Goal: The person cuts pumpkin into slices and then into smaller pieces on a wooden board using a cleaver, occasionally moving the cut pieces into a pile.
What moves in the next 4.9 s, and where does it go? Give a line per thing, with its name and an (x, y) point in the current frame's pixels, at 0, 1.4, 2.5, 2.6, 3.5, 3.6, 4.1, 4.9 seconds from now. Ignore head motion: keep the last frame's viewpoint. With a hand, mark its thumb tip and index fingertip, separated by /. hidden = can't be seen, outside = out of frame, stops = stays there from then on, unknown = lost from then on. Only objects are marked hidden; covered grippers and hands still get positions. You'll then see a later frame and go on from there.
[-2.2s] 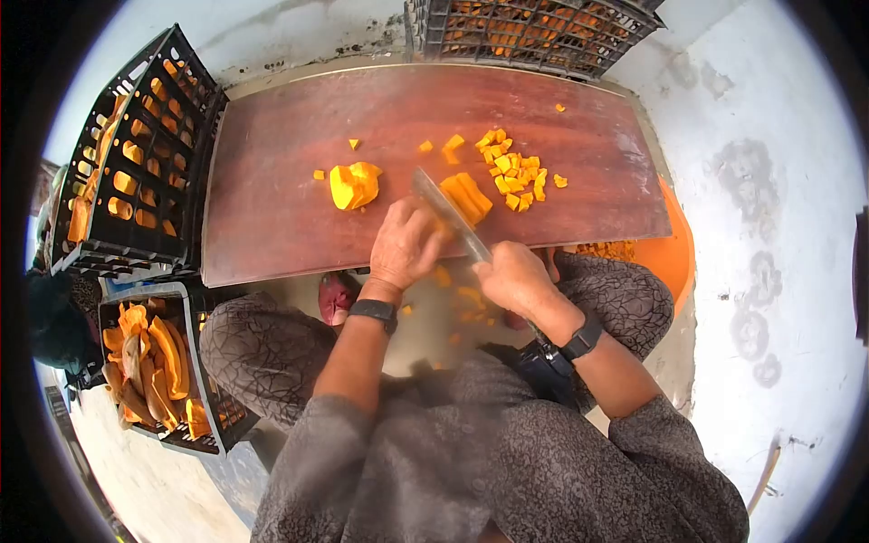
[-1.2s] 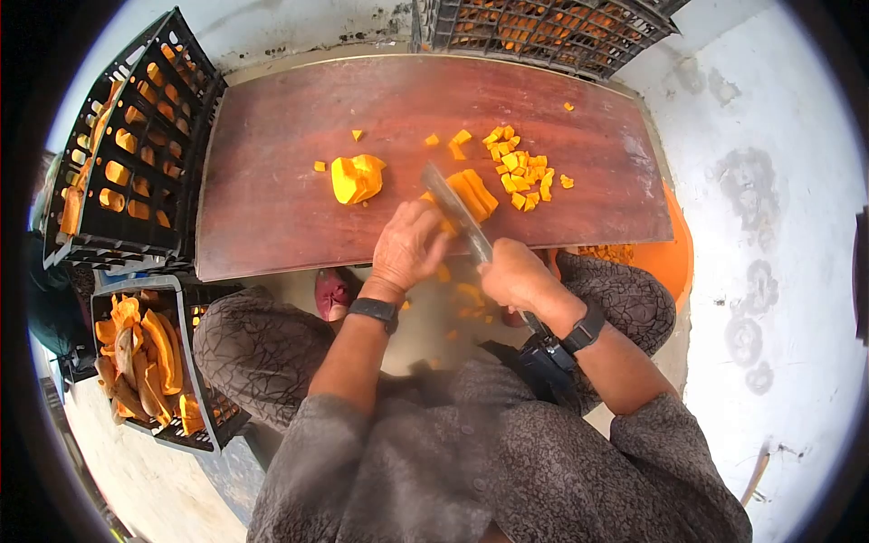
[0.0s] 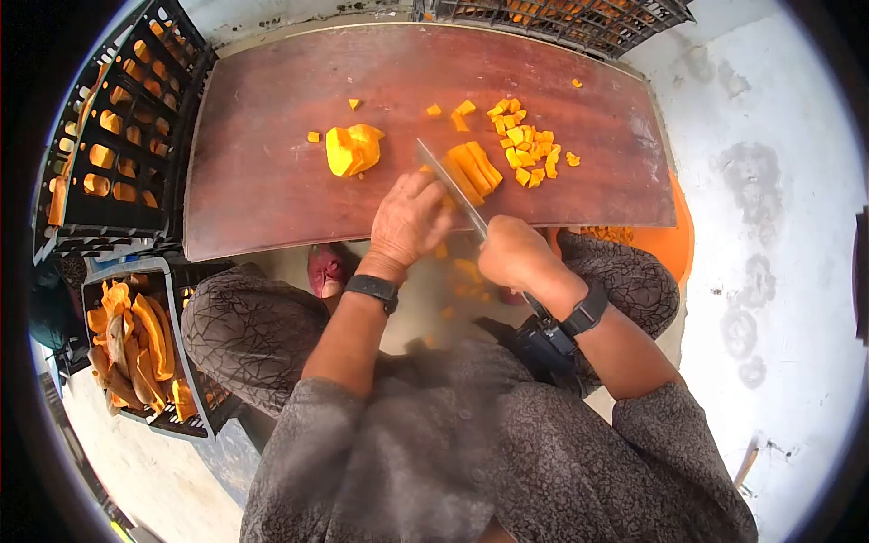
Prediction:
steel cleaver: (454, 189) (454, 183) (511, 148) (524, 155) (506, 149) (505, 150) (526, 153) (493, 158)
bunch of pumpkin slices: (471, 171) (471, 171) (469, 180) (476, 177) (447, 169) (419, 158) (384, 160) (384, 160)
pumpkin strip: hidden hidden hidden hidden (489, 163) (489, 163) (492, 171) (482, 185)
left hand: (444, 210)/(443, 192) (444, 204)/(442, 187) (443, 214)/(459, 166) (453, 215)/(477, 167) (451, 185)/(460, 151) (428, 177)/(434, 141) (475, 173)/(501, 151) (465, 198)/(464, 191)
right hand: (485, 245)/(494, 252) (496, 250)/(496, 259) (528, 209)/(538, 224) (534, 211)/(539, 222) (520, 211)/(519, 212) (522, 208)/(520, 210) (527, 208)/(522, 219) (514, 211)/(520, 217)

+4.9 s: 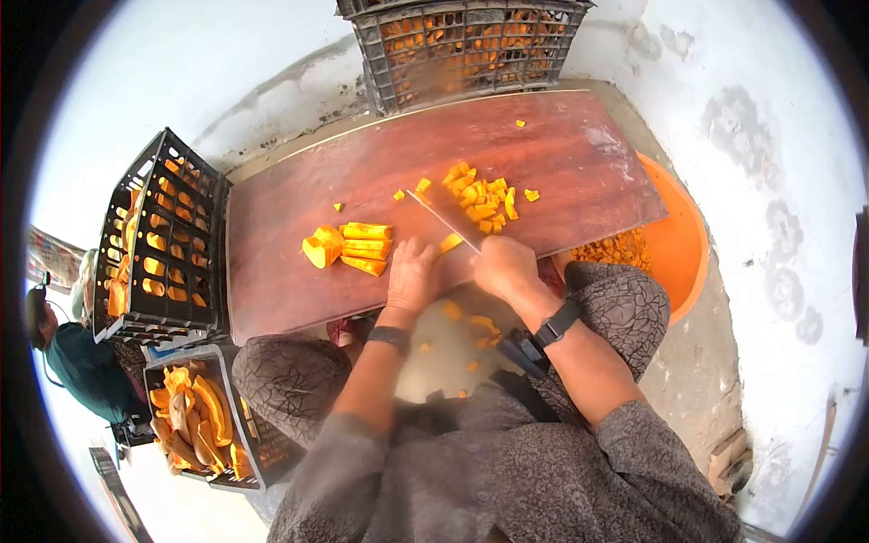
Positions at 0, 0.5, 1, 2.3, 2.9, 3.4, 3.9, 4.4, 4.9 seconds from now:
steel cleaver: (444, 220) (448, 226) (448, 229) (437, 230) (443, 226) (429, 237) (433, 236) (439, 237) (430, 243)
left hand: (437, 259)/(434, 254) (437, 262)/(438, 255) (436, 262)/(440, 254) (438, 261)/(439, 254) (431, 265)/(436, 256) (434, 265)/(439, 258) (394, 265)/(400, 251) (384, 262)/(369, 245) (372, 281)/(367, 263)
right hand: (473, 258)/(484, 261) (469, 266)/(491, 267) (472, 265)/(491, 269) (473, 272)/(479, 277) (467, 268)/(484, 278) (472, 286)/(473, 292) (461, 283)/(468, 287) (467, 275)/(482, 276) (462, 277)/(475, 276)

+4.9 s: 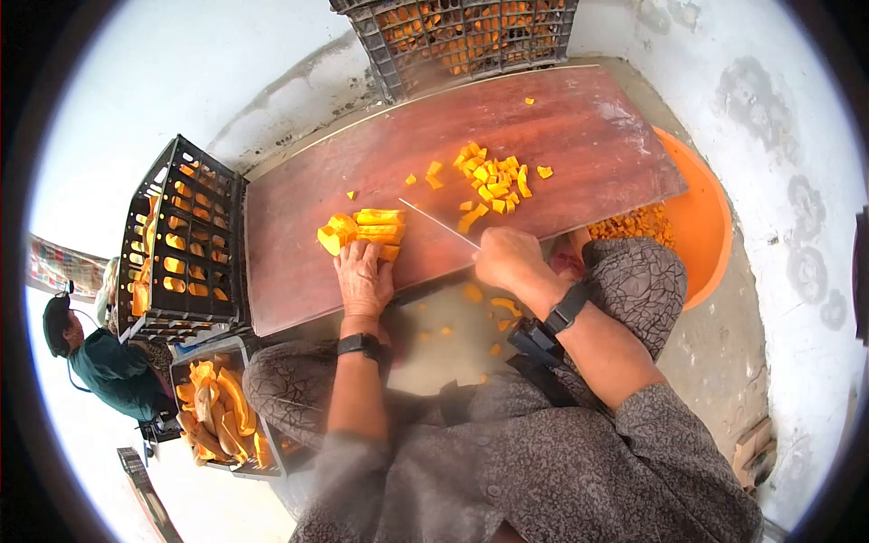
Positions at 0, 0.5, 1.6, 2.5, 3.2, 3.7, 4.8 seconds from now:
steel cleaver: (440, 224) (446, 218) (445, 225) (431, 218) (450, 207) (448, 220) (441, 203)
pumpkin strip: (387, 252) (439, 250) (446, 240) stops
left hand: (386, 265)/(380, 248) (445, 260)/(438, 239) (441, 252)/(438, 235) (438, 253)/(436, 238) (443, 250)/(443, 231) stops
right hand: (473, 256)/(488, 256) (482, 255)/(490, 255) (473, 265)/(497, 269) (475, 263)/(480, 265) (474, 248)/(498, 266) (475, 258)/(499, 266) (468, 243)/(469, 246)

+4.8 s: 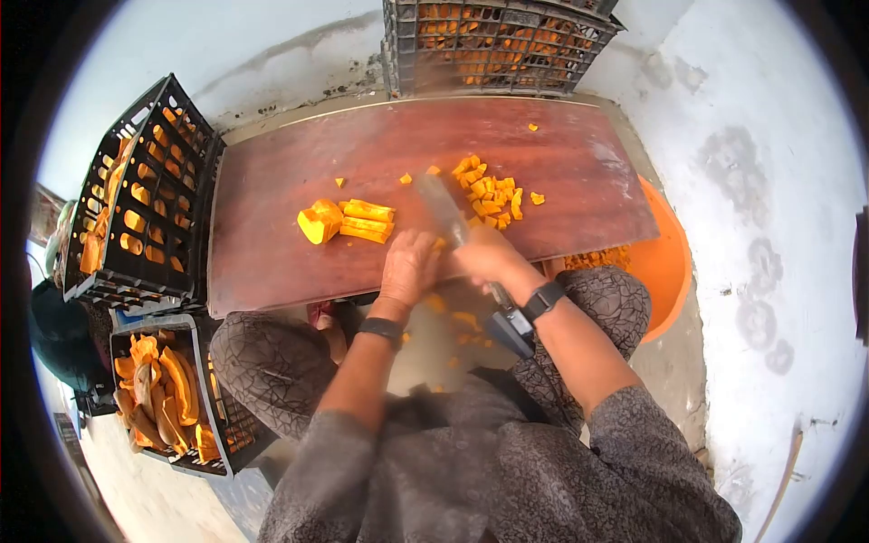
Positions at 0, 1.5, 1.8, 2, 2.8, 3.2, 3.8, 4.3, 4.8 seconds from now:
steel cleaver: (443, 210) (442, 211) (445, 220) (443, 220) (428, 223) (450, 214) (447, 228) (454, 232) (460, 213)
pumpkin strip: hidden hidden hidden hidden hidden hidden hidden (387, 239) (434, 248)
left hand: (432, 252)/(432, 240) (425, 252)/(427, 240) (426, 252)/(427, 239) (426, 249)/(427, 240) (429, 251)/(431, 246) (427, 249)/(433, 233) (368, 244)/(368, 229) (383, 250)/(381, 239) (427, 255)/(427, 244)
right hand: (464, 255)/(462, 258) (462, 259)/(465, 269) (461, 266)/(472, 281) (458, 271)/(473, 282) (461, 272)/(463, 278) (457, 263)/(468, 278) (460, 275)/(474, 293) (472, 277)/(483, 288) (473, 261)/(491, 274)

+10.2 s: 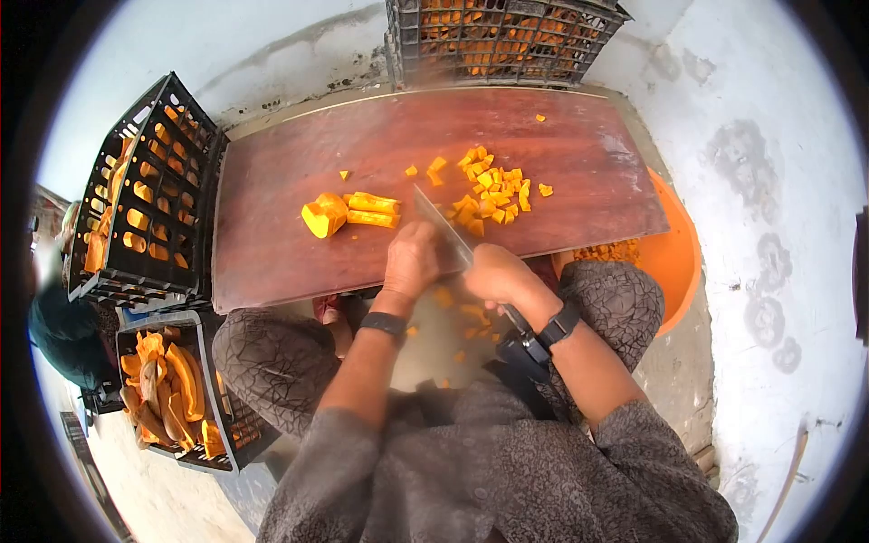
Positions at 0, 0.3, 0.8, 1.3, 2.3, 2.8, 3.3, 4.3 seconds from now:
steel cleaver: (443, 225) (445, 217) (443, 227) (461, 215) (461, 213) (460, 217) (460, 221) (464, 224)
pumpkin strip: (372, 219) (372, 219) (370, 215) (387, 222) (435, 236) (442, 237) stops
left hand: (428, 242)/(432, 235) (432, 244)/(437, 235) (388, 233)/(392, 215) (383, 236)/(384, 216) (426, 252)/(423, 232) (429, 250)/(426, 235) stops
right hand: (475, 277)/(476, 286) (469, 268)/(470, 277) (464, 276)/(478, 289) (478, 262)/(490, 269) (476, 258)/(488, 275) (478, 262)/(498, 282) (476, 265)/(494, 280) (482, 269)/(499, 287)

